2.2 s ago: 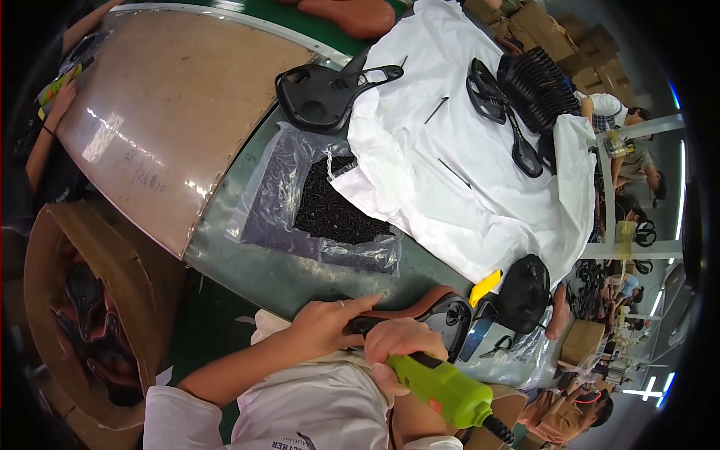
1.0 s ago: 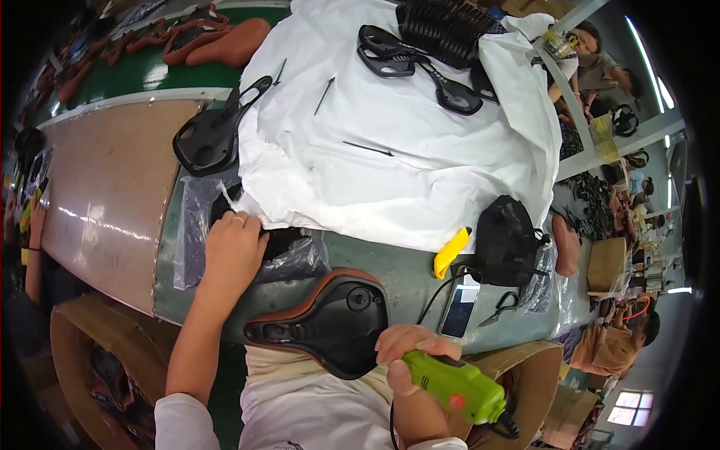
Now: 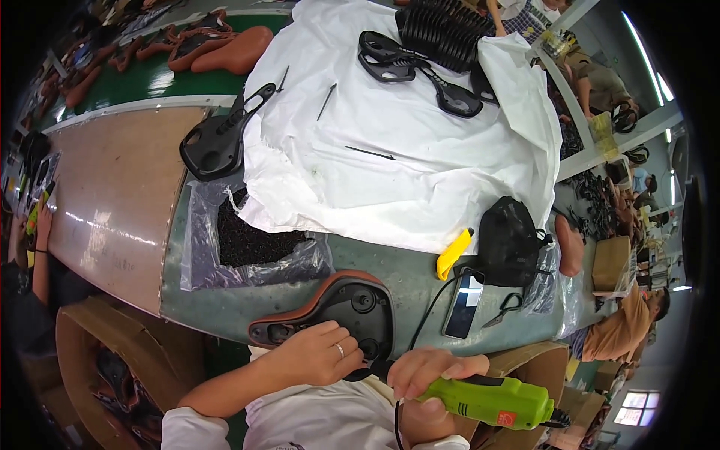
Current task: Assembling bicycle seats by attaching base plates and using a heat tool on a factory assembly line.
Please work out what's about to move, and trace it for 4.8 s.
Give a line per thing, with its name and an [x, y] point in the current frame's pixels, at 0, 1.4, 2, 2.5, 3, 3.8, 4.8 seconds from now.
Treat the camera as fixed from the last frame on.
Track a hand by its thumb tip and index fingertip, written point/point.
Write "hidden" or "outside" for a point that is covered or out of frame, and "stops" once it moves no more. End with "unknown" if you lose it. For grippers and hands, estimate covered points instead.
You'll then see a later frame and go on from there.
green electric screwdriver: [481, 400] [454, 385] [478, 386] [492, 372] [462, 340] [480, 350] [444, 330]
left hand: [355, 365]/[354, 356] [292, 248]/[276, 256] [355, 349]/[350, 343] [332, 296]/[324, 278] [275, 236]/[269, 242] [342, 330]/[344, 322] [319, 300]/[308, 299]
right hand: [426, 406]/[452, 370] [391, 358]/[426, 345] [406, 387]/[447, 351] [438, 350]/[470, 327] [396, 313]/[431, 297] [398, 360]/[435, 318] [366, 308]/[404, 285]

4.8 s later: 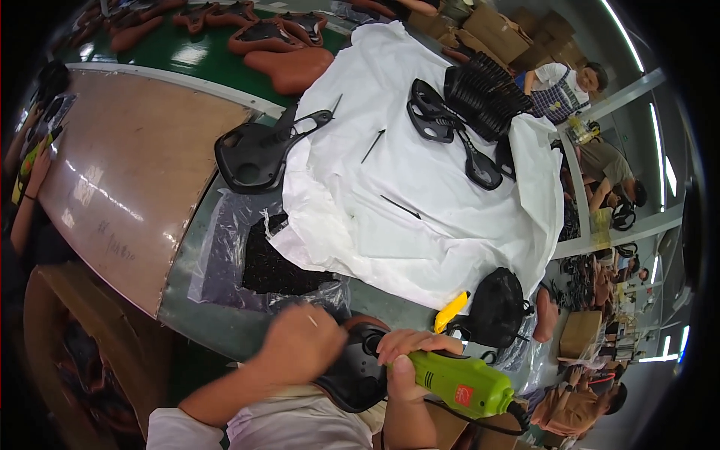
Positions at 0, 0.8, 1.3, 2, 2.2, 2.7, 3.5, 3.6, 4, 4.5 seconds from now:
green electric screwdriver: [457, 382] [446, 398] [470, 430] outside outside outside outside outside [444, 445] outside
left hand: [333, 339]/[324, 336] [356, 377]/[347, 373] [351, 391]/[348, 386] [343, 409]/[360, 370] stops
right hand: [392, 358]/[430, 343] [377, 372]/[414, 357] [403, 423]/[442, 402] outside/[405, 439] outside/[382, 444] outside/[378, 439] outside/[370, 440] outside/[371, 439] outside/[423, 425] outside/[388, 441]

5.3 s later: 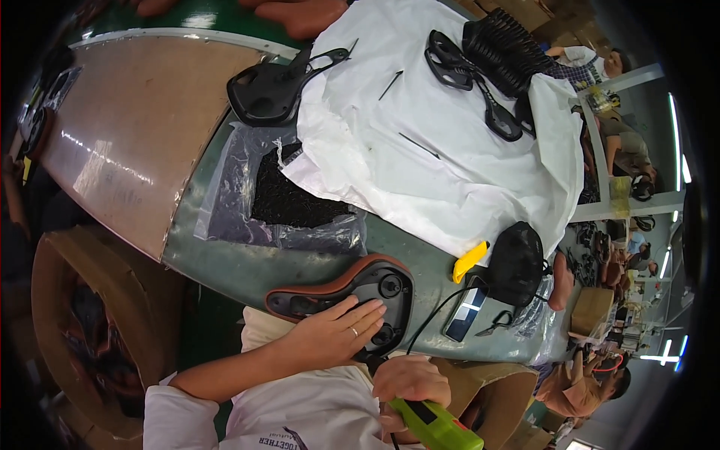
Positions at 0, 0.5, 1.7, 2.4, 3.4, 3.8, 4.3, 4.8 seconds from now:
green electric screwdriver: [433, 425] [417, 429] [451, 417] [422, 347] [479, 369] [504, 385] [486, 381] [480, 395]
brown bicycle saddle with green-dotted underside: [306, 15] [306, 15] [306, 15] [306, 15] [306, 15] [294, 8] [310, 8] [295, 37]
left hand: [359, 360]/[376, 320] [361, 349]/[380, 320] [317, 224]/[312, 219] [352, 323]/[346, 312] [321, 116]/[316, 105] [292, 36]/[298, 13] [279, 20]/outside outside
right hand: [372, 422]/[407, 391] [368, 421]/[391, 396] [411, 398]/[453, 380] [375, 318]/[402, 312] [420, 355]/[439, 345] [449, 363]/[463, 358] [440, 354]/[465, 347] [440, 376]/[474, 364]

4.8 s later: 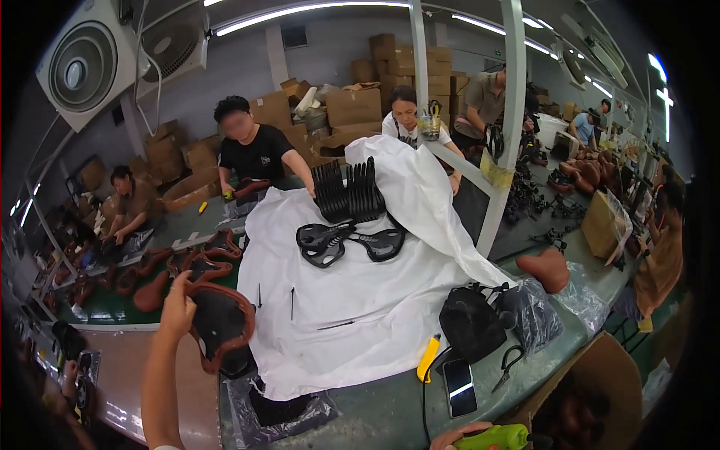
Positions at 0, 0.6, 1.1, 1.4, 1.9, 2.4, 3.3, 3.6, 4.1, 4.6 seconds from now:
green electric screwdriver: [493, 439] outside [524, 429] [545, 403] hidden hidden [555, 440] outside outside [516, 446]
brown bicycle saddle with green-dotted underside: [219, 324] [371, 428] [379, 420] stops
stack of black plastic base plates: [362, 191] [362, 191] [362, 191] [362, 191] [365, 199] [361, 199] [359, 338] [357, 345] stops
black plastic base plate: hidden hidden hidden hidden hidden hidden hidden hidden [346, 347] [364, 383]
left hand: [189, 301]/[191, 273] [378, 400]/[388, 391] [355, 307]/[352, 293] [358, 248]/[345, 230] [365, 174]/[330, 162] [352, 183]/[347, 173] [347, 383]/[337, 358] [354, 368]/[324, 346] [347, 384]/[323, 368] [352, 419]/[337, 396]
right hand: outside/[462, 426] outside/[497, 432] [477, 442]/[491, 414] [482, 429]/[493, 403] [501, 392]/[505, 366] [511, 384]/[512, 359] outside/[521, 443] outside outside/[513, 437] outside/[507, 426]

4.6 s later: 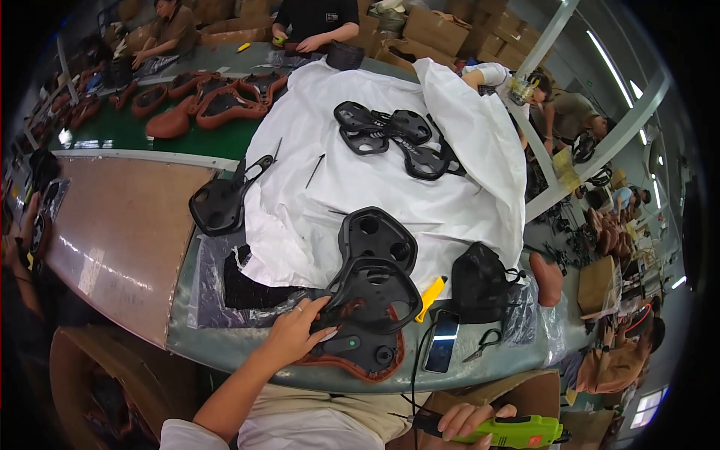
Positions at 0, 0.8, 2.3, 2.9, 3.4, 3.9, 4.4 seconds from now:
green electric screwdriver: [509, 432] [508, 432] [331, 388] [344, 368] [429, 370] [416, 389] [423, 365]
brown bicycle saddle with green-dotted underside: [358, 346] [358, 346] [364, 334] [361, 330] [324, 353] stops
black plastic base plate: [371, 296] [371, 310] [372, 332] [369, 327] [329, 354] stops
left hand: [331, 331]/[326, 298] [327, 341]/[323, 305] [313, 370]/[312, 343] [315, 370]/[305, 335] [275, 355]/[266, 339] [261, 288]/[255, 285] [261, 294]/[256, 287]
right hand: [487, 442]/[505, 409] [491, 447]/[509, 413] [281, 385]/[291, 356] [291, 361]/[308, 340] [374, 364]/[408, 342] [359, 372]/[396, 351] [362, 355]/[397, 335]

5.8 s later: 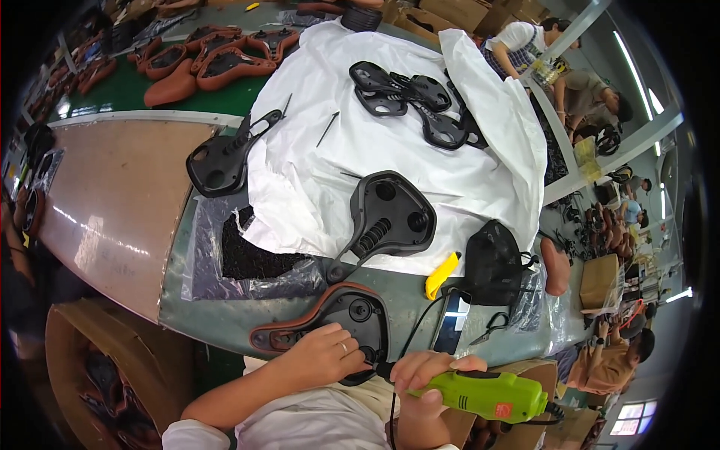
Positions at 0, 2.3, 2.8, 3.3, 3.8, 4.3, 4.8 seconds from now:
green electric screwdriver: [481, 395] [423, 373] [439, 380] [476, 377] [458, 330] [436, 337] [445, 321]
left hand: [364, 367]/[351, 361] [256, 249]/[251, 250] [342, 354]/[336, 350] [343, 332]/[336, 318] [274, 261]/[265, 256] [284, 257]/[277, 257] [346, 338]/[341, 331]
right hand: [424, 400]/[457, 362] [371, 356]/[399, 337] [381, 367]/[403, 355] [410, 361]/[447, 342] [395, 314]/[430, 299] [371, 315]/[396, 301] [383, 310]/[409, 294]

